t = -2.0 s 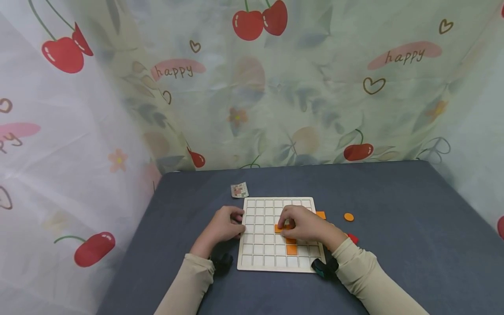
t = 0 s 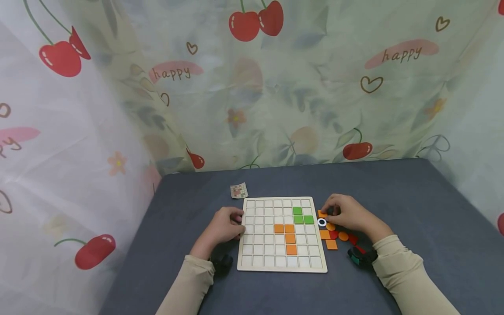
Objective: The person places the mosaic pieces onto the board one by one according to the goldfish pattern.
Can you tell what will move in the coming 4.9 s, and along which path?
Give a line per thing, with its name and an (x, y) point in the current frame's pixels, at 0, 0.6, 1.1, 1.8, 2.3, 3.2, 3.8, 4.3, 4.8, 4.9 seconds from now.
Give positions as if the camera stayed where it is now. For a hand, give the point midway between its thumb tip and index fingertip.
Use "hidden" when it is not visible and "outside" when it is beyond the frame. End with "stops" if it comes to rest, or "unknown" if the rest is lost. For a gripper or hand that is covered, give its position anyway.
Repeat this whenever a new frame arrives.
orange square tile: (322, 214) (312, 211) (285, 233) (279, 238) stops
orange square tile: (332, 245) (332, 245) (332, 245) (332, 245) (332, 245) (332, 245) (332, 246) (333, 249) (315, 243) (305, 244)
right hand: (320, 214) (311, 214) (287, 232) (280, 239) (282, 236) (326, 237) (328, 245) (329, 247) (311, 244) (303, 244)

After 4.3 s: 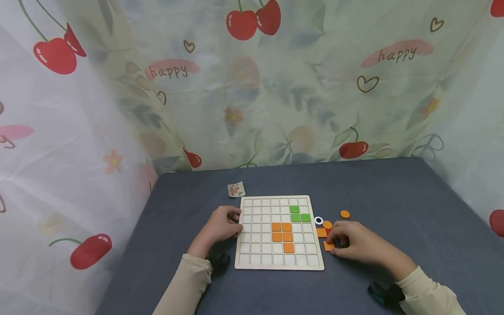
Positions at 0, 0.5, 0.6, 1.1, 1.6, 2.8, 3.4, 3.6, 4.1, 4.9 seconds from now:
orange square tile: (329, 247) (311, 241) (302, 242) (278, 246) stops
red quarter-circle tile: (356, 249) (356, 249) (356, 249) (356, 249) (356, 249) hidden (358, 250) (355, 250) (355, 252) (318, 241)
right hand: (326, 245) (308, 242) (300, 242) (278, 245) (277, 247) (340, 239) (353, 247) (353, 248) (349, 248) (317, 240)

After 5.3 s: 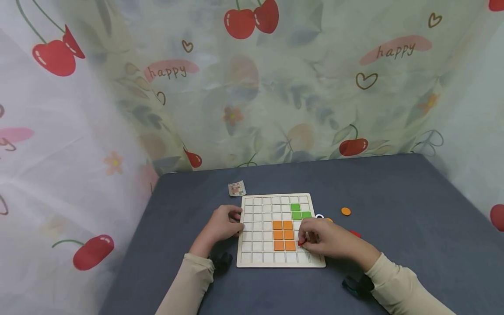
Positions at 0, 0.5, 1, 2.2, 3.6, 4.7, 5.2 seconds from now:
red quarter-circle tile: (331, 230) (331, 230) (331, 230) (331, 230) (333, 230) (282, 239) (268, 241)
right hand: (300, 241) (300, 244) (299, 244) (328, 223) (328, 230) (278, 241) (266, 242)

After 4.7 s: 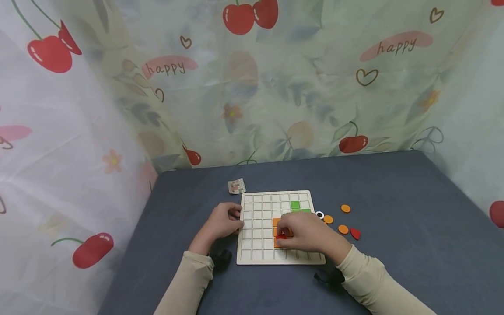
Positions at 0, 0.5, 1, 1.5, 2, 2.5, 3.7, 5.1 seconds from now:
red quarter-circle tile: (282, 236) (268, 238) stops
black and white eye disc: (320, 215) (320, 215) (320, 215) (320, 215) (320, 215) hidden (319, 215) (270, 230)
right hand: (278, 238) (266, 240) (267, 242) (266, 242) (269, 239) (298, 224) (315, 213) (270, 231)

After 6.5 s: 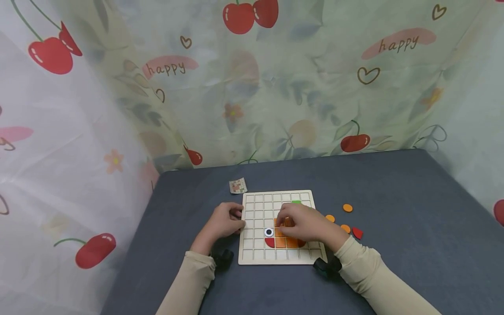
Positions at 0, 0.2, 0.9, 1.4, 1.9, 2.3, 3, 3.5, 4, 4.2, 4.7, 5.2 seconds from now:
orange square tile: (324, 227) (324, 227) (324, 227) (324, 226) (325, 225) (312, 218) (269, 222) stops
right hand: (278, 226) (295, 220) (323, 223) (320, 225) (321, 224) (308, 219) (268, 220) (268, 220) (276, 216) (288, 211) (320, 208) (339, 223)

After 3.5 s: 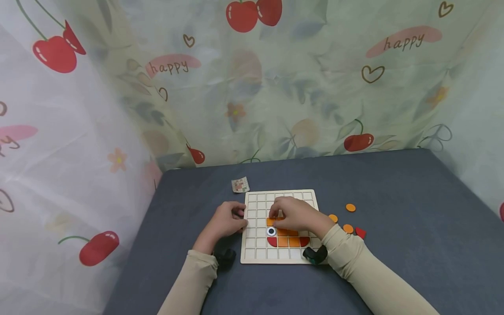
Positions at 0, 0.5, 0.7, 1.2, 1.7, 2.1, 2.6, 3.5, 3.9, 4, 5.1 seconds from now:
red quarter-circle tile: (360, 233) (360, 233) (360, 233) (360, 233) (360, 233) (360, 233) (367, 236) (346, 226) (319, 214) (314, 212) (272, 213)
right hand: (271, 220) (278, 216) (290, 210) (322, 208) (342, 223) (352, 229) (360, 234) (344, 225) (318, 214) (313, 212) (272, 212)

